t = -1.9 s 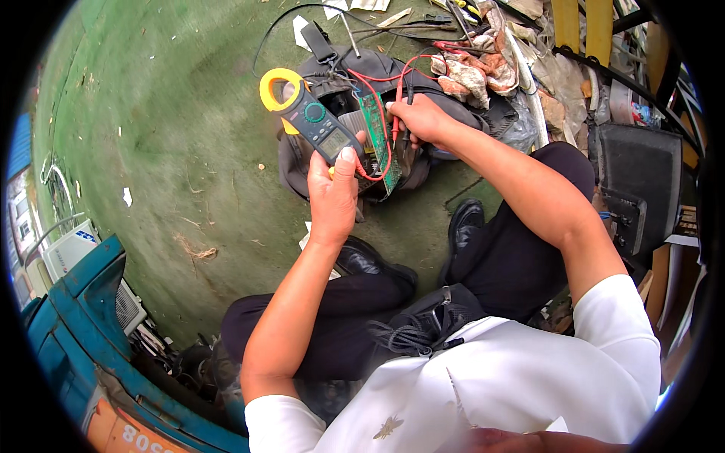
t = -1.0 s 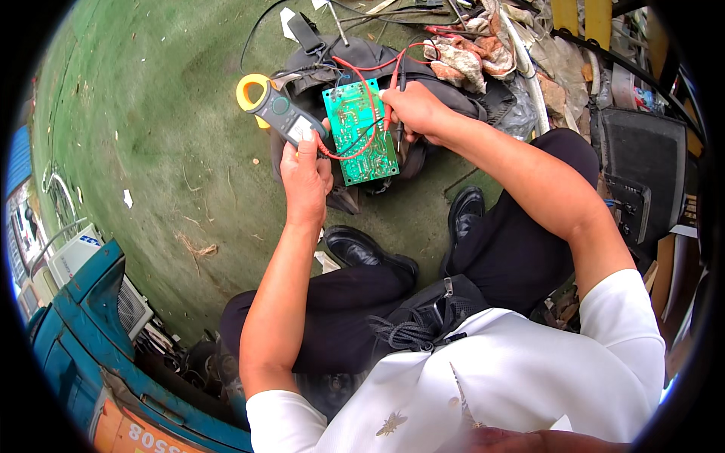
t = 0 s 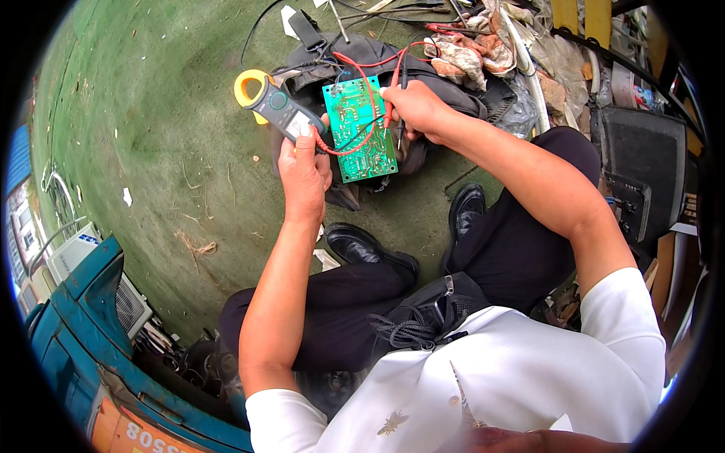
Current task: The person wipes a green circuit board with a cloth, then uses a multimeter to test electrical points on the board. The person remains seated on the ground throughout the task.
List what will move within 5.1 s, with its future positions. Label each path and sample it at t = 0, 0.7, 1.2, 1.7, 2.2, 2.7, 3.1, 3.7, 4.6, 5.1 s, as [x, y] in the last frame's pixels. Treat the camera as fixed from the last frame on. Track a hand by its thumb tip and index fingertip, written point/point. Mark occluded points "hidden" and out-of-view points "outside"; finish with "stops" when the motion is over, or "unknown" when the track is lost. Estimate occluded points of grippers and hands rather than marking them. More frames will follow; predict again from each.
clamp multimeter with yellow jaws: [278, 105] [277, 106] [277, 106] [280, 106] [279, 102] [274, 104] [259, 113] [261, 109] [259, 106] [265, 105]
green circuit board: [359, 129] [359, 129] [358, 129] [358, 128] [360, 129] [359, 134] [349, 141] [351, 138] [349, 133] [347, 130]
red and black test probes: [397, 93] [395, 93] [395, 93] [394, 94] [397, 93] [391, 93] [375, 99] [378, 96] [381, 91] [382, 88]
left hand: [305, 124]/[323, 124] [305, 126]/[321, 128] [303, 125]/[320, 125] [306, 125]/[320, 127] [305, 123]/[319, 126] [299, 126]/[307, 131] [282, 134]/[294, 138] [281, 130]/[296, 131] [274, 128]/[297, 126] [283, 126]/[298, 127]
right hand: [384, 93]/[393, 115] [382, 90]/[393, 114] [381, 90]/[391, 115] [380, 94]/[392, 119] [383, 92]/[393, 113] [376, 96]/[386, 112] [364, 107]/[372, 113] [366, 106]/[374, 113] [368, 100]/[381, 112] [367, 96]/[377, 113]

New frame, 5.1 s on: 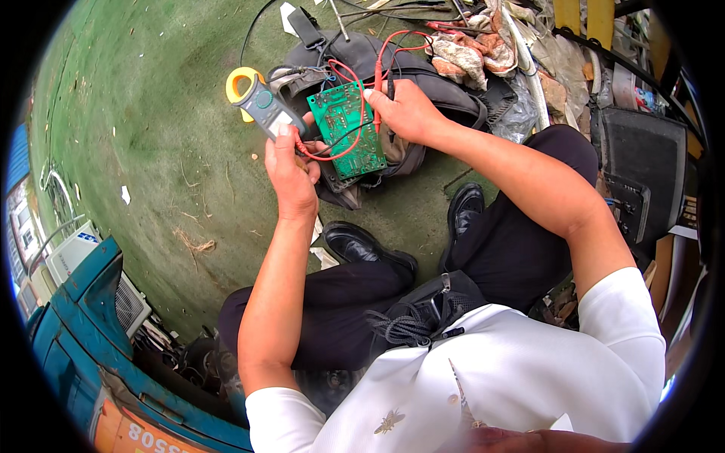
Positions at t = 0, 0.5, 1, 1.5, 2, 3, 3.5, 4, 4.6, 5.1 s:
clamp multimeter with yellow jaws: [264, 103] [268, 102] [268, 102] [269, 101] [268, 102] [269, 101] [288, 92] [280, 89] [298, 101] [305, 109]
green circuit board: [347, 129] [350, 127] [350, 128] [350, 129] [350, 130] [351, 128] [366, 125] [371, 116] [387, 110] [388, 110]
red and black test probes: [383, 86] [402, 68] [399, 70] [390, 76] [384, 79] [390, 76] [387, 94] [392, 87] hidden hidden
left hand: [282, 125]/[297, 125] [283, 126]/[304, 121] [287, 123]/[307, 120] [285, 122]/[307, 119] [286, 123]/[305, 122] [286, 124]/[307, 121] [304, 120]/[327, 114] [310, 112]/[332, 112] [345, 125]/[349, 119] [363, 135]/[357, 122]
right hand: [367, 94]/[377, 111] [386, 63]/[385, 80] [378, 65]/[373, 70] [364, 76]/[356, 75] [358, 84]/[349, 83] [379, 83]/[388, 88] [351, 127]/[384, 89] [380, 110]/[360, 102] [396, 89]/[378, 103] [404, 91]/[376, 100]

